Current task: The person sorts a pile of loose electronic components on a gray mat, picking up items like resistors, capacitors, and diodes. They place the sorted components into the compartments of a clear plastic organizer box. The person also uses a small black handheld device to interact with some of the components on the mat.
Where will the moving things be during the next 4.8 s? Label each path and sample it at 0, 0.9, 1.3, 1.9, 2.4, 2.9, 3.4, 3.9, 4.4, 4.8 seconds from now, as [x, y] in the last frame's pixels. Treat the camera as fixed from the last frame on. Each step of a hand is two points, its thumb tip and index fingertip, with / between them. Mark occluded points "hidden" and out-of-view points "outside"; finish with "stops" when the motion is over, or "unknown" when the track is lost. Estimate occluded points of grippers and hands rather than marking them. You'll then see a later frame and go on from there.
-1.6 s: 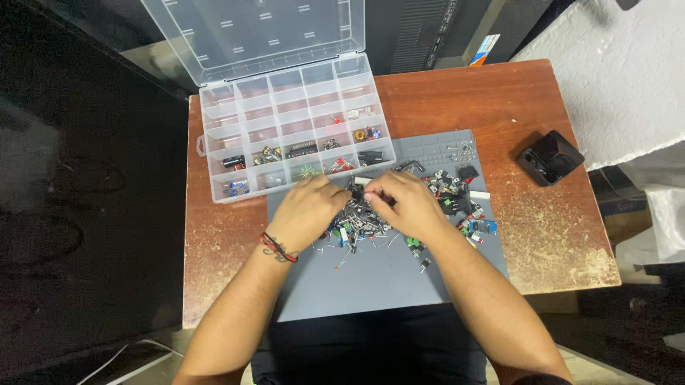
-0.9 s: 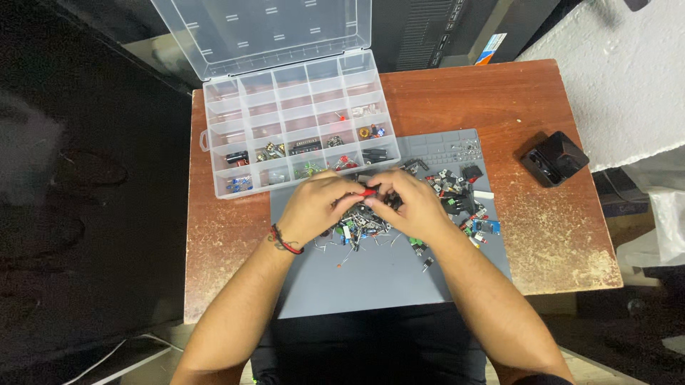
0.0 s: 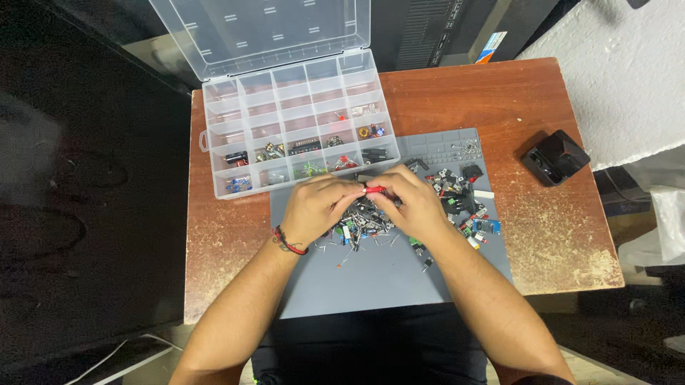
left hand: [359, 190]/[365, 190] [361, 192]/[364, 189] [360, 191]/[362, 186] [360, 189]/[361, 185] [359, 189]/[361, 186] [366, 190]/[367, 187] [366, 189]/[371, 182] [370, 197]/[373, 187] [351, 187]/[364, 178] [353, 185]/[363, 173]

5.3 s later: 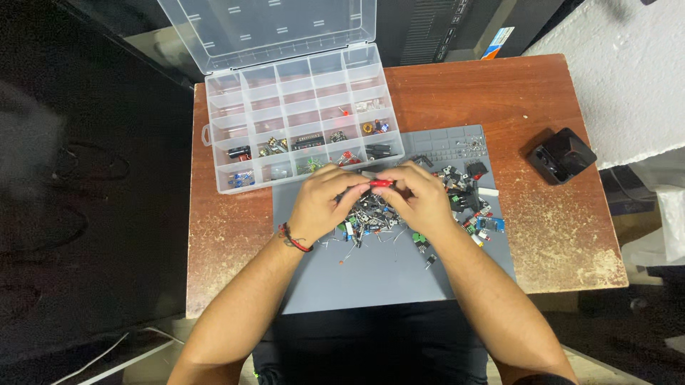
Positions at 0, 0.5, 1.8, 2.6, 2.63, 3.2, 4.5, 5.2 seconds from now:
red alligator clip: [380, 183] [380, 183] [378, 181] [379, 181] [379, 181] [375, 182] [382, 163] [340, 113]
left hand: [367, 184]/[372, 181] [364, 186]/[370, 185] [362, 185]/[369, 181] [362, 184]/[369, 181] [363, 184]/[369, 181] [366, 186]/[369, 182] [333, 194]/[347, 197] [316, 188]/[332, 197]
right hand: [377, 187]/[377, 176] [376, 186]/[376, 181] [378, 184]/[375, 177] [380, 183]/[377, 179] [381, 183]/[377, 180] [377, 191]/[379, 177] [393, 168]/[389, 164] [365, 104]/[360, 81]

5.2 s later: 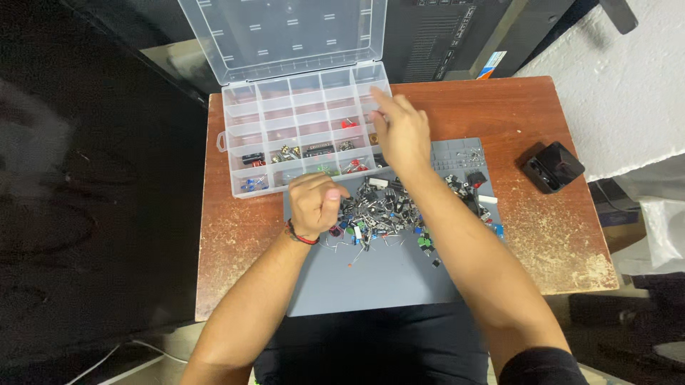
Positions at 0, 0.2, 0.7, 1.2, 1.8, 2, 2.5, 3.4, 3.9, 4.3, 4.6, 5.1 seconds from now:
black and red rocker switch: [476, 179] [476, 179] [476, 179] [476, 179] [476, 179] [476, 179] [476, 179] [476, 179] [484, 179] [485, 173] [466, 174] [444, 178]
left hand: [335, 190]/[347, 200] [334, 190]/[346, 201] [344, 190]/[350, 203] [359, 193]/[341, 210] [364, 194]/[343, 213] [365, 194]/[345, 212] [370, 194]/[346, 212] [384, 207]/[360, 218] [383, 206]/[360, 217] [383, 206]/[358, 218] [383, 206]/[359, 217] [380, 202]/[357, 213]
right hand: [376, 115]/[372, 94] [406, 133]/[421, 133] [429, 157]/[445, 184] [413, 181]/[434, 185] [487, 205]/[501, 234] [453, 269]/[471, 273] [421, 270]/[442, 277] [492, 188]/[508, 193] [470, 178]/[486, 172] [475, 171]/[479, 164] [458, 172]/[466, 161] [428, 181]/[433, 159]

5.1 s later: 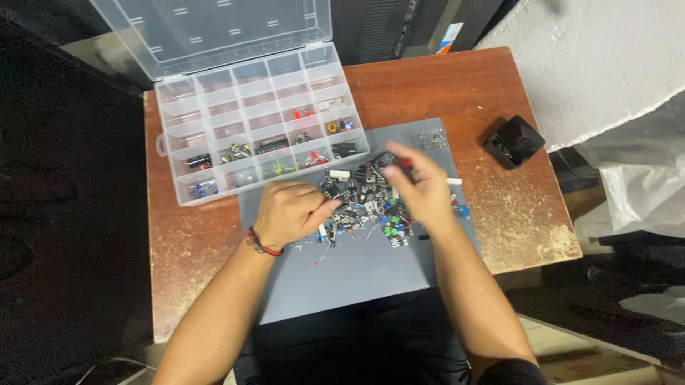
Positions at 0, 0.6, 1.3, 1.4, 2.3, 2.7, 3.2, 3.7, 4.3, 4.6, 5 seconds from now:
black and red rocker switch: [402, 166] [468, 147] [447, 152] [449, 155] hidden hidden hidden hidden hidden [435, 156] [426, 158]
right hand: [387, 169]/[390, 145] [484, 133]/[461, 132] [460, 144]/[434, 142] [461, 143]/[435, 148] [462, 142]/[443, 133] [460, 141]/[441, 138] [472, 142]/[452, 145] [466, 144]/[443, 152] [441, 147]/[426, 155] [427, 149]/[426, 139] [413, 155]/[418, 138]

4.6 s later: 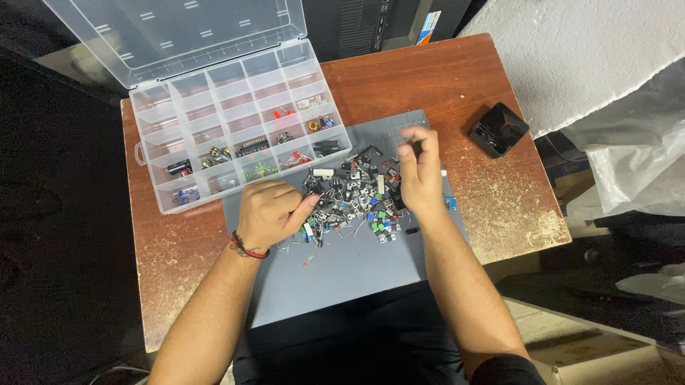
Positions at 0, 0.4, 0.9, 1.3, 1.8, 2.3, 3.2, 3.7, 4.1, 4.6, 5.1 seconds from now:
black and red rocker switch: [414, 149] [406, 152] [461, 145] [465, 147] [465, 130] [463, 156] [459, 198] [456, 194] [453, 200] [352, 221] [304, 182]
left hand: [315, 193]/[289, 215] [315, 192]/[289, 215] [315, 193]/[289, 215] [315, 193]/[290, 215] [316, 192]/[290, 215] [316, 193]/[290, 215] [318, 193]/[293, 215] [317, 193]/[291, 215] [319, 194]/[295, 216] [339, 220]/[335, 208] [291, 170]/[290, 164]
right hand: [406, 142]/[405, 132] [394, 149]/[397, 132] [466, 141]/[452, 135] [476, 141]/[460, 140] [460, 132]/[460, 111] [493, 160]/[473, 169] [450, 190]/[449, 189] [455, 193]/[447, 202] [440, 193]/[458, 173] [346, 236]/[346, 205] [356, 226]/[376, 198]

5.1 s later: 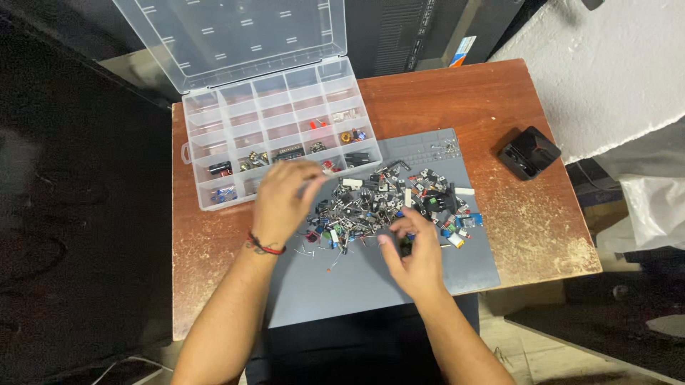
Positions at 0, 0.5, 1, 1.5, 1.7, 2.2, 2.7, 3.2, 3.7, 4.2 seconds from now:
black and red rocker switch: [338, 190] [294, 147] [294, 147] [294, 147] [290, 150] [284, 150] stops
black alligator clip: hidden hidden hidden hidden hidden hidden hidden [447, 197] [365, 198] [367, 198]
left hand: [325, 177]/[325, 172] [277, 171]/[294, 155] [335, 197]/[327, 201] [318, 171]/[281, 132] [319, 169]/[288, 152] [341, 196]/[325, 193] [355, 208]/[339, 208] [357, 212]/[338, 211] [355, 208]/[350, 178] [352, 196]/[361, 191]
right hand: [383, 236]/[404, 210] [395, 232]/[402, 215] [483, 230]/[494, 220] [474, 227]/[484, 220] [474, 228]/[485, 220] [472, 210]/[478, 200] [447, 212]/[450, 198] [446, 210]/[452, 199] [378, 201]/[382, 195] [371, 203]/[371, 192]

